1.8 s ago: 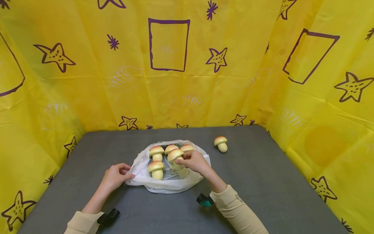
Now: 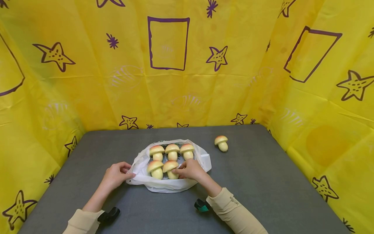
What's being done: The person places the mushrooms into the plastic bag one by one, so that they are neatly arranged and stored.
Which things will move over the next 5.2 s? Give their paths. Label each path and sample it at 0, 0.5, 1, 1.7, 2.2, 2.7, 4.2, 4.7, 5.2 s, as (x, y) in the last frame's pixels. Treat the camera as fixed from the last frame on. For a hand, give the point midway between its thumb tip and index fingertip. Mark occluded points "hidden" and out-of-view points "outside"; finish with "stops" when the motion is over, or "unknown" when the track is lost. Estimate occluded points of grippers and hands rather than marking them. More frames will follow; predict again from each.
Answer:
right hand: (173, 175) (176, 171) (190, 160) (205, 149) (218, 145) (224, 144) (221, 146) stops

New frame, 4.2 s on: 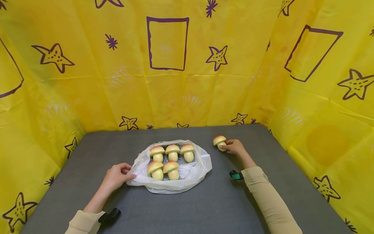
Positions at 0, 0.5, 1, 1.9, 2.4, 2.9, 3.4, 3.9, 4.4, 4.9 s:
yellow toy mushroom with reddish cap: (220, 142) (220, 143) (220, 142) (219, 140) (213, 141) (208, 145) (202, 150) (196, 153) (190, 158) (189, 164)
right hand: (221, 146) (221, 146) (220, 146) (220, 144) (214, 145) (209, 149) (202, 154) (196, 159) (190, 165) (189, 171)

